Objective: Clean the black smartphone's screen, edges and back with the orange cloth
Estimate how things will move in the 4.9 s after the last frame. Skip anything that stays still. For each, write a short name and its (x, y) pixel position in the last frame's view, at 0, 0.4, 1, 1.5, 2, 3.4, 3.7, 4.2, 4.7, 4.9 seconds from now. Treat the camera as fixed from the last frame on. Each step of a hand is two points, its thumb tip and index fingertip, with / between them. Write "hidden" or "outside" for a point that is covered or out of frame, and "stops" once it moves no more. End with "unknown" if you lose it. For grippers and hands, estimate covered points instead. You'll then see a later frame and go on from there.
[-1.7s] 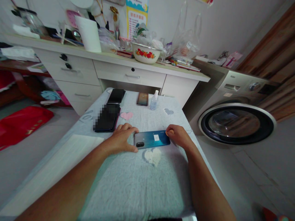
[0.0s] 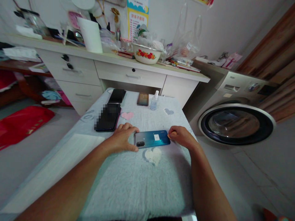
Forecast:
small orange cloth: (171, 136) (167, 132) (170, 139) (164, 131) (158, 136) (157, 136) (161, 132) (160, 135) (159, 139) (161, 135)
right hand: (171, 136)/(169, 137) (168, 130)/(166, 132) (171, 138)/(169, 140) (164, 131)/(162, 132) (156, 133)/(153, 135) (155, 134)/(153, 136) (161, 131)/(159, 133) (159, 133)/(156, 136) (157, 139)/(155, 142) (160, 134)/(158, 136)

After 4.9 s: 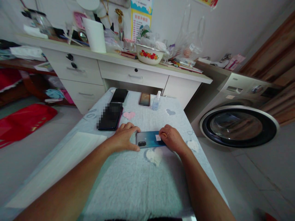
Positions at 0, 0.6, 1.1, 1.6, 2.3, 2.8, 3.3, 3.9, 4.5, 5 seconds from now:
right hand: (162, 134)/(159, 136) (163, 133)/(162, 134) (159, 136)/(155, 138) (164, 131)/(161, 132) (159, 133)/(155, 134) (165, 131)/(162, 132) (162, 134)/(159, 136) (161, 138)/(156, 142) (164, 131)/(161, 132) (160, 135)/(156, 137)

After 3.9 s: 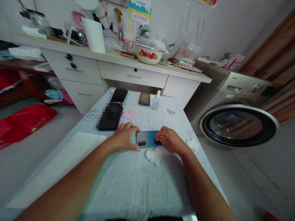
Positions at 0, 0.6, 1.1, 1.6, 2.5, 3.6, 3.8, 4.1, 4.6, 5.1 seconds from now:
small orange cloth: (161, 138) (164, 132) (160, 135) (166, 132) (165, 133) (166, 134) (167, 132) (168, 134) (165, 138) (167, 136)
right hand: (161, 138)/(156, 141) (164, 130)/(161, 132) (160, 134)/(156, 136) (166, 131)/(162, 132) (165, 132)/(162, 133) (165, 133)/(161, 134) (166, 132)/(163, 132) (166, 134)/(163, 135) (165, 140)/(161, 142) (166, 137)/(162, 138)

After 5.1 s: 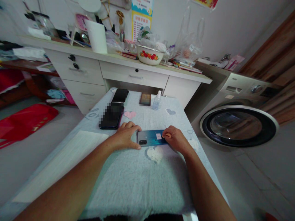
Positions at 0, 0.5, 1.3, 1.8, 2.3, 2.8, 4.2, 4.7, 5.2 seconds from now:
right hand: (166, 136)/(162, 137) (169, 133)/(165, 133) (167, 137)/(163, 139) (167, 136)/(164, 137) (170, 132)/(167, 133) (168, 136)/(165, 137) (168, 139)/(165, 140) (168, 139)/(165, 140) (167, 138)/(163, 139)

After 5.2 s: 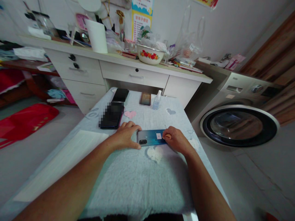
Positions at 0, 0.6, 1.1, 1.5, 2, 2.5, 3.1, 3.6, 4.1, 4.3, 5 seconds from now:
small orange cloth: (167, 136) (167, 136) (171, 131) (168, 132) (161, 138) (165, 138) (160, 139) (160, 143) (170, 141) (166, 140) (169, 134)
right hand: (167, 137)/(163, 138) (166, 137)/(162, 138) (169, 132)/(167, 132) (166, 132)/(163, 133) (162, 138)/(157, 140) (165, 139)/(162, 142) (159, 140)/(156, 143) (160, 143)/(157, 147) (171, 142)/(167, 146) (166, 141)/(163, 145) (168, 134)/(165, 135)

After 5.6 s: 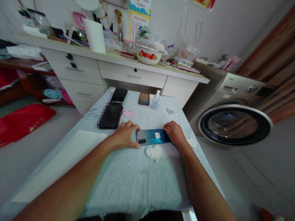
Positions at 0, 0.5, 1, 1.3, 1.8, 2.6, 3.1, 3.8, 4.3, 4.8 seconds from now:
small orange cloth: (167, 128) (170, 132) (174, 138) (175, 139) (172, 134) (166, 128) (166, 128) (164, 137) (167, 132) (162, 130)
right hand: (166, 128)/(164, 129) (169, 133)/(166, 134) (173, 141)/(170, 142) (173, 142)/(171, 143) (170, 136)/(168, 136) (167, 128)/(164, 130) (165, 128)/(163, 130) (165, 139)/(161, 141) (167, 134)/(164, 136) (161, 130)/(159, 131)

